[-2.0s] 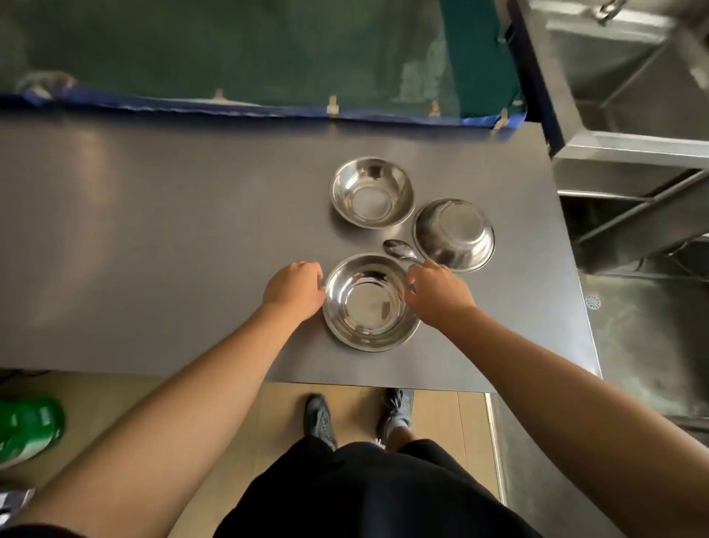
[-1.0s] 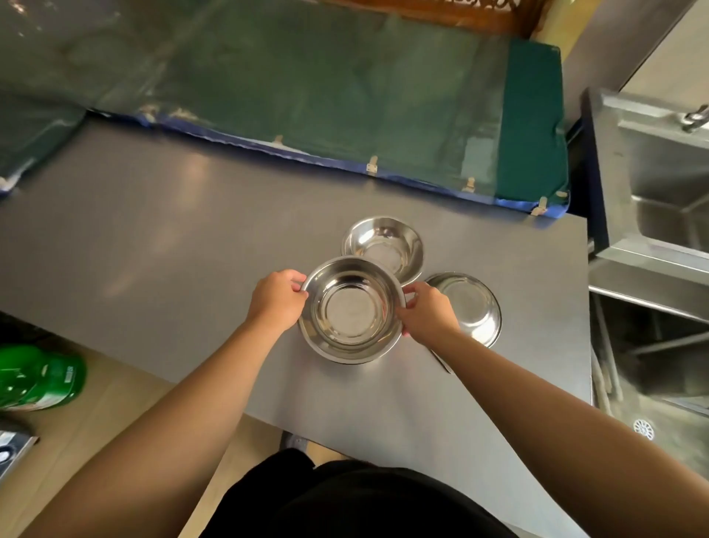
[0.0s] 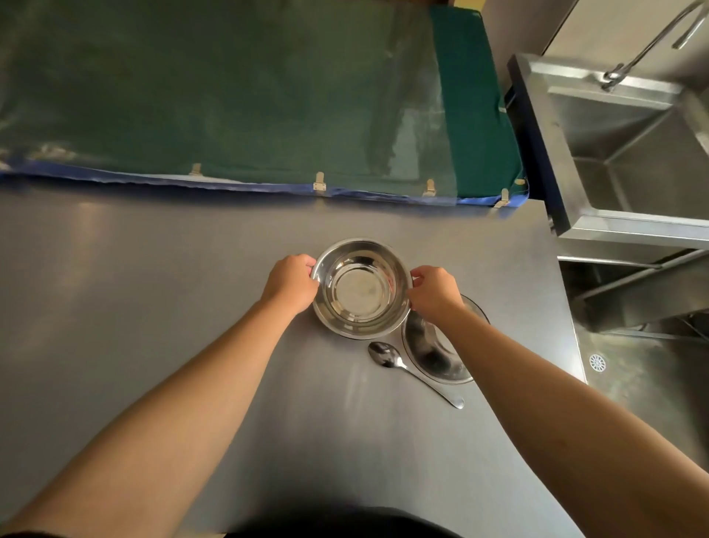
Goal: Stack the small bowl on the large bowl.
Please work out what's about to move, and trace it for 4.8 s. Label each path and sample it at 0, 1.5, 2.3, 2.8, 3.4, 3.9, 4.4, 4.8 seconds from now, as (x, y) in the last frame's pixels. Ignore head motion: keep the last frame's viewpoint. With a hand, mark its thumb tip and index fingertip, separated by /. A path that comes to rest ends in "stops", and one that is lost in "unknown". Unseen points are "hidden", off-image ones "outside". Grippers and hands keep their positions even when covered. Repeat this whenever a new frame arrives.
stainless steel bowl: (361, 288) (379, 297) (379, 297) (379, 297) (379, 297) (379, 297) (379, 297) hidden
small stainless steel bowl: (440, 344) (440, 344) (455, 334) (469, 332) (499, 296) (435, 279) (370, 277) (356, 285)
left hand: (307, 282)/(318, 275) (450, 330)/(431, 306) (459, 342)/(428, 313) (480, 324)/(435, 306) (450, 271)/(447, 284) (378, 277)/(387, 262) (319, 280)/(329, 271) (314, 287)/(316, 278)
right hand: (411, 291)/(410, 279) (482, 320)/(494, 308) (476, 336)/(495, 329) (494, 319)/(494, 334) (545, 309)/(539, 313) (481, 304)/(487, 272) (417, 297)/(411, 275) (396, 305)/(396, 282)

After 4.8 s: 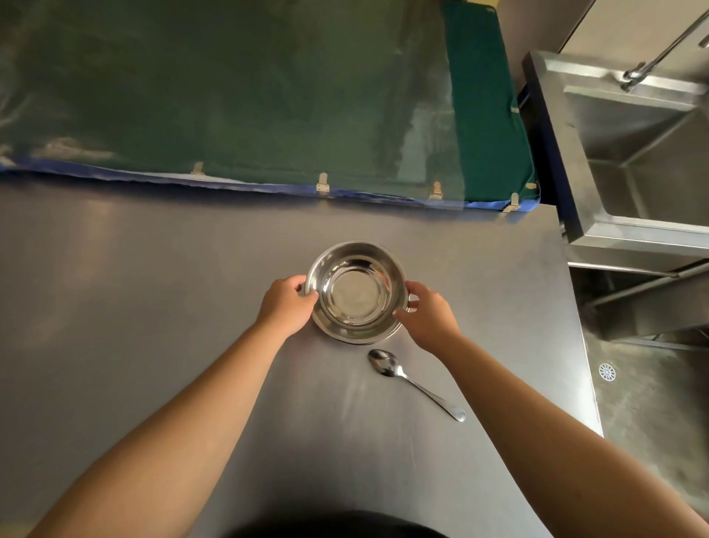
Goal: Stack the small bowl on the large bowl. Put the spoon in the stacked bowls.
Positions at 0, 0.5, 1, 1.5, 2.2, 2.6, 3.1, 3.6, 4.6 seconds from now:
small stainless steel bowl: (357, 291) (358, 293) (358, 294) (359, 299) (373, 327) (373, 330) (373, 329) (372, 329) (375, 340)
metal spoon: (413, 383) (413, 383) (413, 383) (404, 376) (399, 361) (391, 340) (384, 342) (385, 337) (391, 351)
left hand: (312, 292)/(315, 282) (318, 301)/(322, 287) (317, 302)/(310, 273) (318, 310)/(319, 288) (332, 338)/(332, 312) (342, 341)/(338, 327) (335, 346)/(327, 320) (331, 326)/(319, 300) (325, 330)/(335, 307)
right hand: (397, 312)/(398, 289) (403, 312)/(407, 287) (408, 359)/(413, 337) (421, 376)/(419, 384) (421, 374)/(420, 372) (412, 354)/(406, 355) (407, 350)/(399, 349) (415, 326)/(409, 320) (432, 359)/(427, 343)

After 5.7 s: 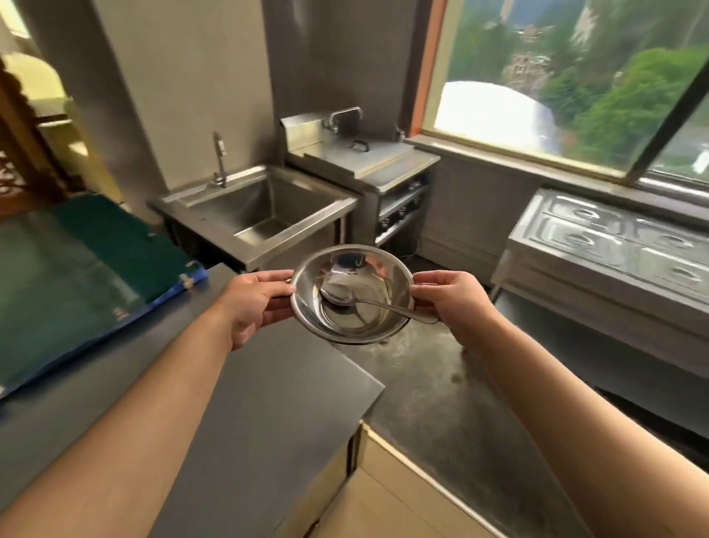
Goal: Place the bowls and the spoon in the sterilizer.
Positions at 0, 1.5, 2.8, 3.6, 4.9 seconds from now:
small stainless steel bowl: (352, 293) outside outside hidden hidden
metal spoon: (374, 303) outside outside hidden hidden
left hand: (293, 292)/(298, 278) outside outside unknown
right hand: (411, 294)/(409, 285) outside unknown

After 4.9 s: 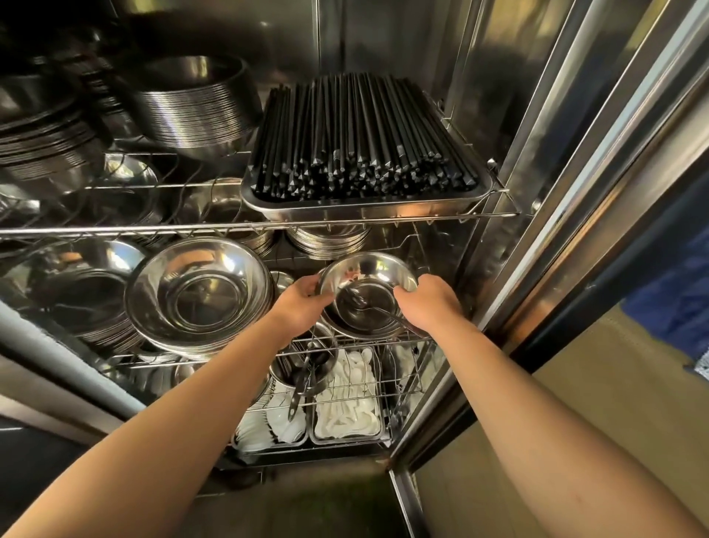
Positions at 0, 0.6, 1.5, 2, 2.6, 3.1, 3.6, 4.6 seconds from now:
metal spoon: (384, 310) (365, 307) (351, 341) (348, 400) (321, 375) (325, 383) hidden hidden
left hand: (335, 292)/(322, 277) (308, 370)/(292, 317) (274, 389)/(274, 341) (271, 391)/(273, 341) (276, 393)/(273, 339) (279, 396)/(273, 339) (285, 396)/(273, 339) (335, 336)/(321, 295)
right hand: (400, 285)/(413, 299) (382, 309)/(385, 299) (380, 345)/(366, 355) (363, 403)/(364, 413) (329, 379)/(339, 370) (335, 375)/(341, 365) (325, 383)/(331, 375) (370, 344)/(373, 324)

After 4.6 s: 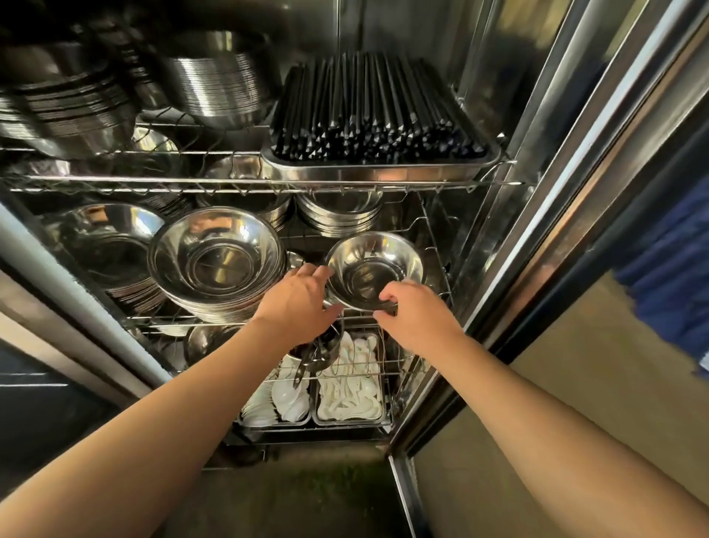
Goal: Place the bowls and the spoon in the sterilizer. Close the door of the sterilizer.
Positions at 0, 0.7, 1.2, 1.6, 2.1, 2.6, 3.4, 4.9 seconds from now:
small stainless steel bowl: (374, 270) (371, 268) (351, 273) (344, 274) (341, 275) (336, 280) stops
glass sterilizer door with steel frame and handle: (615, 338) (615, 338) (615, 338) (615, 338) (615, 338) (615, 338) (615, 338) outside
left hand: (343, 303)/(331, 265) (363, 310)/(338, 265) (342, 314)/(319, 269) (331, 314)/(315, 277) (331, 315)/(316, 281) (330, 323)/(324, 292) outside unknown
right hand: (376, 312)/(380, 295) (381, 317)/(407, 266) (361, 324)/(383, 277) (350, 326)/(376, 275) (350, 323)/(379, 263) (374, 324)/(391, 305) unknown

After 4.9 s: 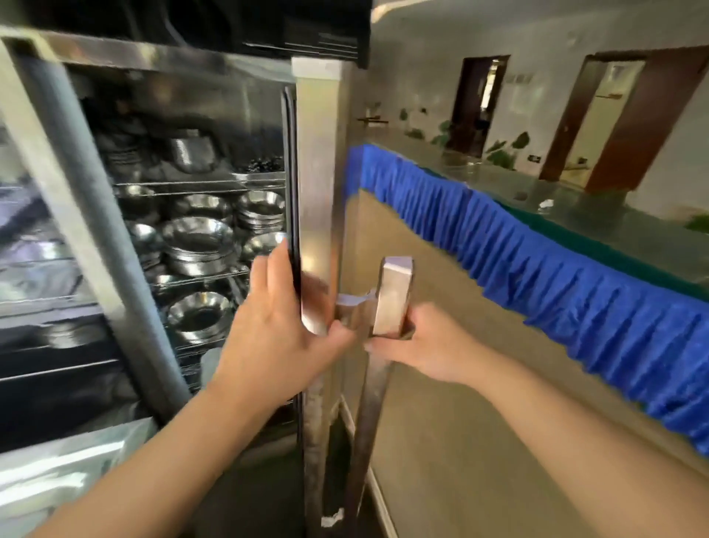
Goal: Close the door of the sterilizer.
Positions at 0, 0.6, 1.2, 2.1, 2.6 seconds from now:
glass sterilizer door with steel frame and handle: (323, 311) (266, 253) (269, 238) (257, 232) (257, 234)
left hand: (354, 320)/(304, 264) (87, 240)/(47, 212) (56, 225)/(12, 189) (84, 228)/(33, 197) (83, 230)/(34, 198)
right hand: (365, 346)/(363, 327) (112, 302)/(142, 291) (91, 243)/(100, 241) (88, 225)/(101, 228) (90, 223)/(103, 229)

